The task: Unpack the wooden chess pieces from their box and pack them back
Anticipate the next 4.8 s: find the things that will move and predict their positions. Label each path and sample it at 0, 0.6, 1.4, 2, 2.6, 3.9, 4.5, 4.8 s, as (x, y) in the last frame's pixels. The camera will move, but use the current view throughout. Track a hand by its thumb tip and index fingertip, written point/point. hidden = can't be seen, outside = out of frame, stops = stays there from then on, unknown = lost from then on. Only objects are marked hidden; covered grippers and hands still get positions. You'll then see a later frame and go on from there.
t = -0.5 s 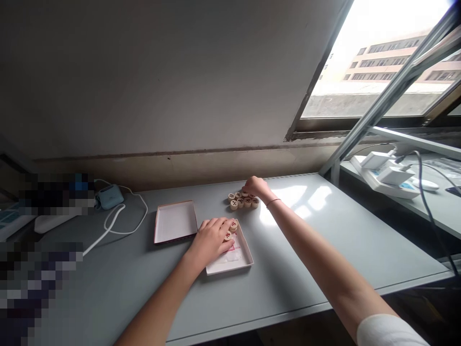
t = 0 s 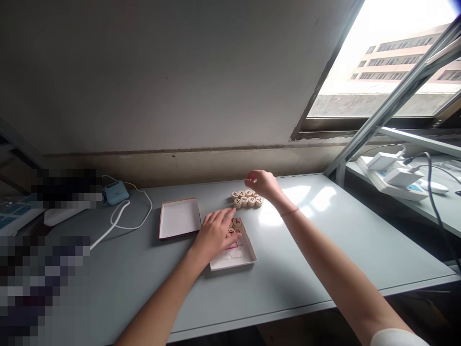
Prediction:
round wooden chess piece stack: (249, 183) (251, 204) (242, 233) (240, 225) stops
round wooden chess piece stack: (235, 195) (235, 195) (235, 195) (235, 195) (225, 195) (218, 243) stops
left hand: (240, 233)/(238, 211) (241, 229)/(243, 226) (235, 242)/(231, 218) (234, 232)/(233, 214) (214, 223)/(213, 206) (207, 227)/(211, 228) (211, 230)/(216, 231) (211, 231)/(216, 231)
right hand: (247, 185)/(246, 183) (248, 199)/(248, 200) (243, 236)/(239, 237) (237, 198)/(236, 195) (220, 198)/(218, 195) (223, 247)/(220, 244) (239, 196)/(239, 195) (240, 198)/(238, 194)

